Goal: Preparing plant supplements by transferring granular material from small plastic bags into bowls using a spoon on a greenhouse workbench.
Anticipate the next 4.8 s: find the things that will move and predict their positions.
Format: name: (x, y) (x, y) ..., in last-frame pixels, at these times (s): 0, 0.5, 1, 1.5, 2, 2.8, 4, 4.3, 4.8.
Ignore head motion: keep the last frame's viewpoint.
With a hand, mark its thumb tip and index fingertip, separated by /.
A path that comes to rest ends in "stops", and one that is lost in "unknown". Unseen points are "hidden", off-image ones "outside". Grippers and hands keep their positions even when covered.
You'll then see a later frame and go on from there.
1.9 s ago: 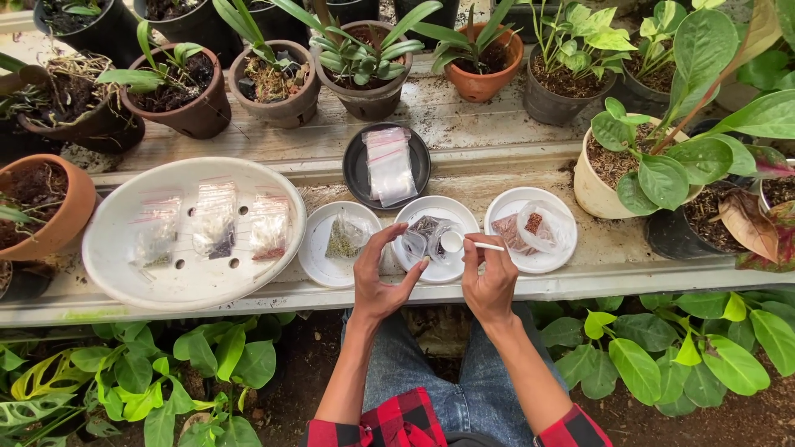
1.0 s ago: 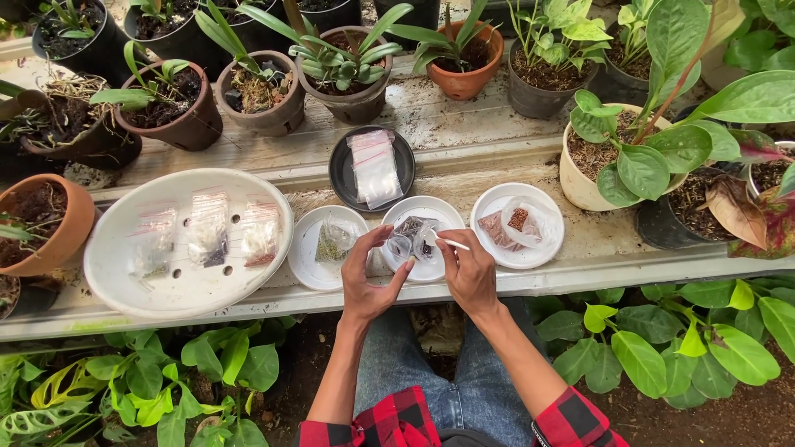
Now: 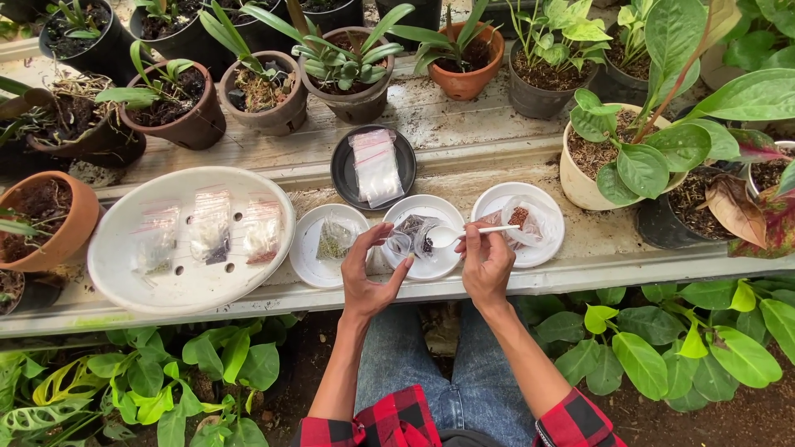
white plastic spoon: (470, 232) (453, 230) (472, 243) (447, 237) (448, 238) (468, 233) (463, 245) (444, 241) (446, 245)
right hand: (473, 228)/(465, 231) (455, 227)/(446, 227) (478, 244)/(471, 238) (446, 237)/(443, 233) (444, 238)/(443, 234) (469, 230)/(463, 230) (461, 242)/(459, 241) (440, 242)/(439, 238) (444, 246)/(441, 242)

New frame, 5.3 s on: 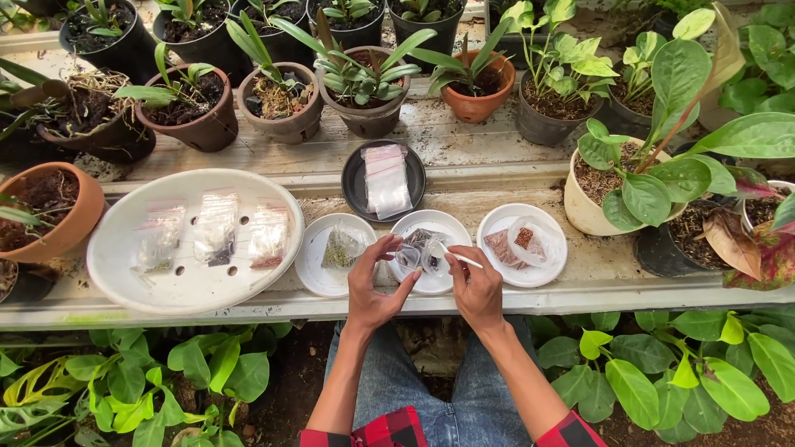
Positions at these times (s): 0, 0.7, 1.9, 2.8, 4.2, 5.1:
white plastic spoon: (453, 255) (458, 254) (486, 254) (462, 258) (475, 252) (472, 253)
right hand: (451, 257)/(449, 252) (451, 254)/(449, 250) (481, 252)/(482, 248) (458, 258)/(458, 256) (469, 251)/(471, 249) (463, 250)/(467, 248)

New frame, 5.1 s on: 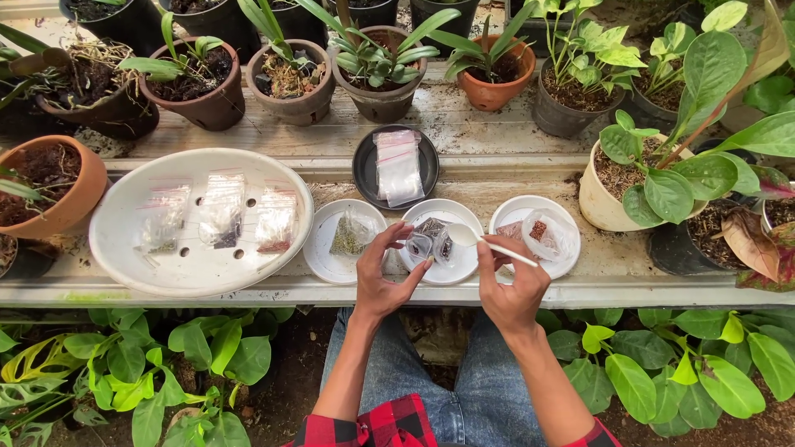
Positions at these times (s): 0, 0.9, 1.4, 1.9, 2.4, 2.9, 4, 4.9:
white plastic spoon: (489, 246) (471, 244) (481, 244) (492, 244) (466, 243) (501, 264) (458, 286) (459, 293)
small clear zip bag: (411, 250) (413, 249) (413, 249) (412, 249) (412, 250) (412, 250) (421, 252) (427, 263)
left hand: (431, 260)/(403, 220) (433, 260)/(404, 220) (432, 260)/(404, 220) (432, 260)/(404, 220) (433, 261)/(404, 220) (432, 261)/(402, 221) (438, 263)/(404, 220) (439, 264)/(426, 244)
right hand: (481, 243)/(484, 241) (466, 245)/(465, 241) (476, 243)/(475, 240) (485, 244)/(485, 240) (454, 245)/(456, 238) (496, 264)/(496, 262) (431, 275)/(445, 237) (444, 268)/(441, 264)

